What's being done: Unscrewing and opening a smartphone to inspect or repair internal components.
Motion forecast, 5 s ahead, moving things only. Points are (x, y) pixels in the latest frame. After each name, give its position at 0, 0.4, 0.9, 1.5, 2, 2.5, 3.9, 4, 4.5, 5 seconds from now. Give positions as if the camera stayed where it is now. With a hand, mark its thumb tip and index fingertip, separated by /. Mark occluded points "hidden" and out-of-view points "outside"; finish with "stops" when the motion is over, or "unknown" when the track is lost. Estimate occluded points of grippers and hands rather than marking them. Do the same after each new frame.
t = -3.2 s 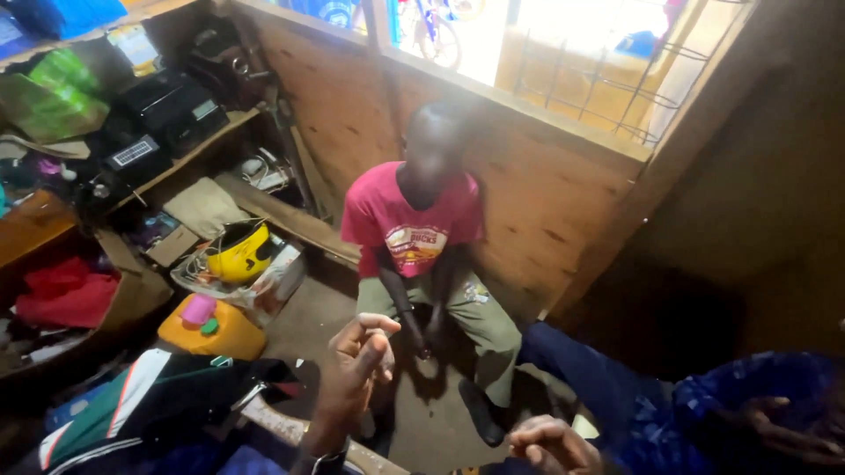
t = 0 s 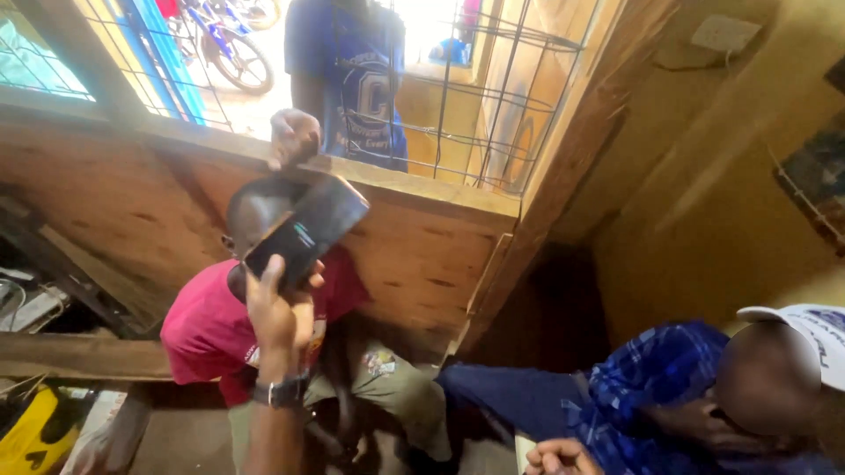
grey smartphone: (306, 234) (484, 387) (559, 410) (597, 435) (611, 435) (610, 428) outside outside outside outside
left hand: (281, 257)/(275, 241) (452, 350)/(458, 344) (520, 362)/(552, 350) (539, 366)/(606, 367) (550, 367)/(621, 370) (607, 388)/(630, 387) outside outside outside outside

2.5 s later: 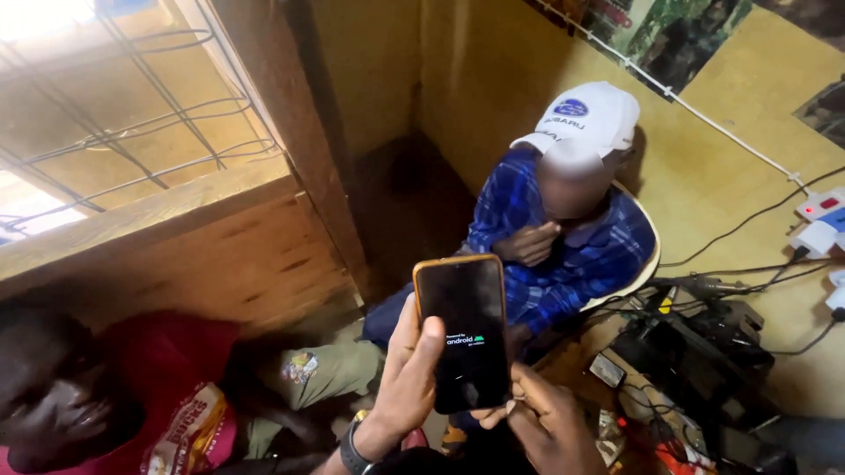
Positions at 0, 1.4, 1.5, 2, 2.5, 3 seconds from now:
grey smartphone: (462, 334) outside outside outside outside outside
left hand: (428, 320)/(457, 290) outside outside outside outside/(772, 459) outside
right hand: (507, 405)/(478, 391) outside outside outside outside outside

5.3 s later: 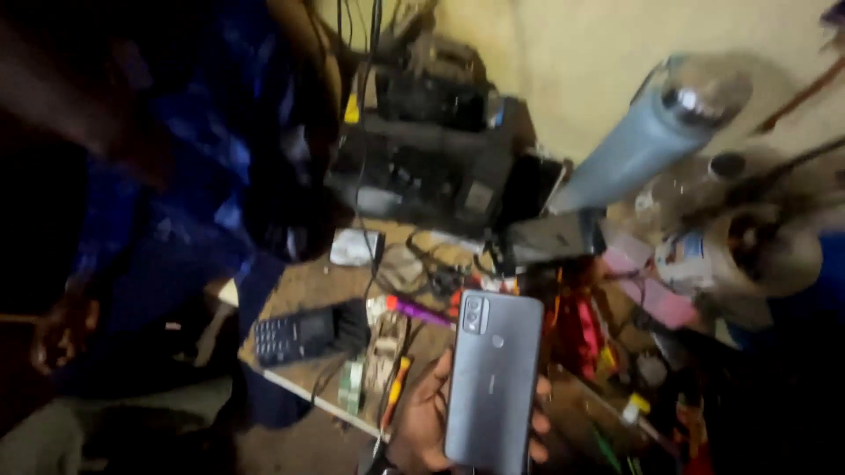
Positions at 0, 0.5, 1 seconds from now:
grey smartphone: (494, 383) (505, 354) outside
left hand: (446, 356)/(546, 388) (453, 325)/(558, 351) outside

